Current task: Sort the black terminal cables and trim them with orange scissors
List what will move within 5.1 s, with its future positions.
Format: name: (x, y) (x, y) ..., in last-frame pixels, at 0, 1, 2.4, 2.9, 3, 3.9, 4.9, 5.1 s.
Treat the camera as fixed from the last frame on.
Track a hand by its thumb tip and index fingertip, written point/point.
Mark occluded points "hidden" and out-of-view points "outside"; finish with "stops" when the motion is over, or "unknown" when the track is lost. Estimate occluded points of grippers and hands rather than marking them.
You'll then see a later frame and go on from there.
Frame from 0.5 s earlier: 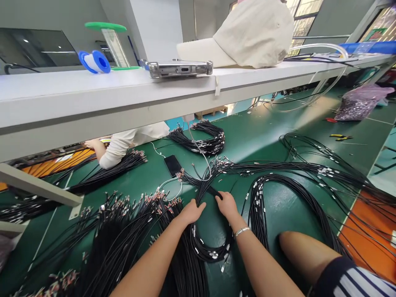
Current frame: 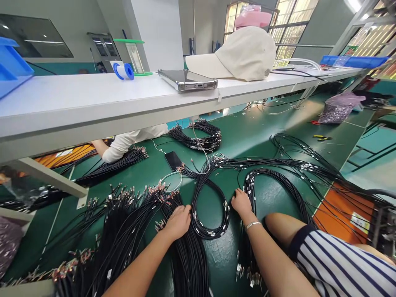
black terminal cable bundle: (186, 252) (186, 252) outside outside outside outside outside outside
left hand: (189, 215)/(192, 214) outside unknown
right hand: (235, 196)/(235, 190) outside unknown

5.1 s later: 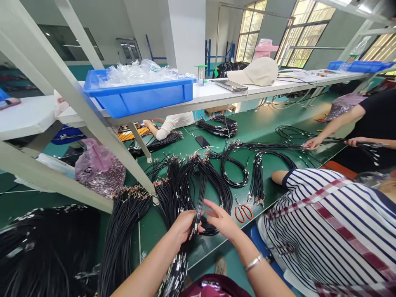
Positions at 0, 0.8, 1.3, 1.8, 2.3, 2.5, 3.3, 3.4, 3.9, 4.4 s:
black terminal cable bundle: (207, 198) (200, 205) (204, 204) (193, 226) (199, 233) (198, 230) (238, 179) (242, 172) (240, 156) (234, 165)
left hand: (205, 211)/(203, 215) (207, 226)/(206, 224) (217, 235)/(216, 227) (169, 224)/(191, 229) (184, 197)/(188, 192) (180, 214)/(182, 202) (232, 163)/(229, 163) (239, 154)/(237, 156) (238, 143)/(234, 146) (230, 155)/(227, 155)
right hand: (211, 216)/(205, 206) (235, 208)/(234, 208) (215, 190)/(211, 196) (218, 186)/(213, 186) (263, 232)/(269, 248) (265, 236)/(271, 251) (252, 167)/(252, 172) (250, 158)/(248, 161) (239, 143)/(238, 145) (235, 156)/(237, 157)

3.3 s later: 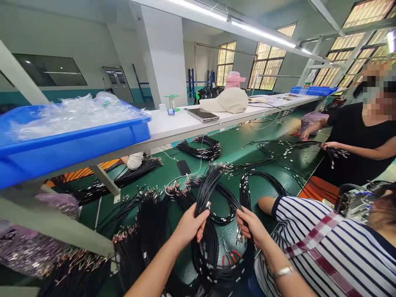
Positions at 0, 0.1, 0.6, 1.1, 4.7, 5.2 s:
black terminal cable bundle: (220, 231) (226, 218) (224, 188) (221, 197) (219, 194) (223, 191)
left hand: (209, 212)/(209, 208) (219, 196)/(218, 195) (220, 173)/(217, 176) (215, 184)/(212, 184) (205, 177)/(202, 178) (216, 179)/(214, 179)
right hand: (236, 210)/(238, 215) (234, 195)/(233, 198) (222, 171)/(221, 174) (221, 185)/(223, 185) (242, 189)/(240, 190) unknown

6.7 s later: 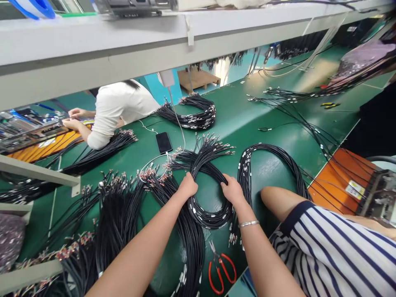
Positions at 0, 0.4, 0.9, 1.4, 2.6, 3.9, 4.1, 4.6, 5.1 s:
left hand: (197, 181)/(194, 178) (198, 181)/(195, 179) (193, 185)/(192, 175) (197, 183)/(189, 171) outside (192, 176)/(189, 175) (192, 175)/(189, 174) (192, 177)/(190, 175) (193, 178)/(191, 177)
right hand: (223, 183)/(222, 175) (223, 184)/(223, 175) (223, 184)/(222, 174) (223, 184)/(222, 176) (220, 185)/(223, 183) (217, 172)/(218, 169) (215, 172)/(217, 171) (216, 172)/(218, 171) (218, 176)/(218, 171)

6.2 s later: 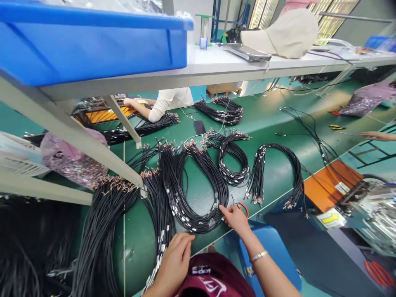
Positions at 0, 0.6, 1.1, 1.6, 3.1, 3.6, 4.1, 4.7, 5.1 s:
black terminal cable bundle: (198, 194) (202, 189) (200, 187) (201, 186) (202, 186) (202, 189) (199, 190) (198, 198) (210, 206)
left hand: (189, 244)/(196, 241) (212, 223)/(212, 224) (214, 222)/(216, 226) (214, 215)/(215, 220) (206, 228)/(214, 207) (206, 218)/(206, 197) (206, 220)/(208, 199) (171, 195)/(178, 199) (169, 198)/(168, 203)
right hand: (221, 209)/(223, 215) (217, 210)/(220, 219) (220, 212)/(222, 218) (220, 217)/(222, 219) (216, 216)/(218, 200) (223, 248)/(223, 245) (228, 203)/(225, 209) (213, 170)/(212, 171) (229, 184)/(223, 182)

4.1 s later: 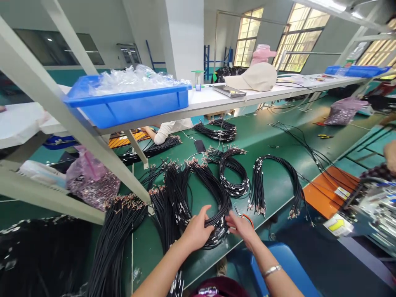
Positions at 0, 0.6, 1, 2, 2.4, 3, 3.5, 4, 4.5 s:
black terminal cable bundle: (204, 206) (199, 211) (208, 216) (194, 226) (219, 203) (251, 182) (235, 166) (233, 168) (233, 169)
left hand: (211, 227)/(211, 207) (178, 206)/(185, 209) (178, 206)/(177, 211) (168, 201)/(163, 212) (212, 193)/(209, 189) (238, 157)/(235, 156) (230, 154)/(229, 152) (224, 160)/(225, 154) (225, 160)/(223, 155)
right hand: (230, 210)/(229, 217) (214, 179)/(213, 181) (227, 188)/(222, 188) (214, 207)/(217, 214) (239, 200)/(241, 208) (273, 177)/(270, 180) (241, 153)/(240, 155) (240, 161)/(240, 154) (240, 162)/(239, 155)

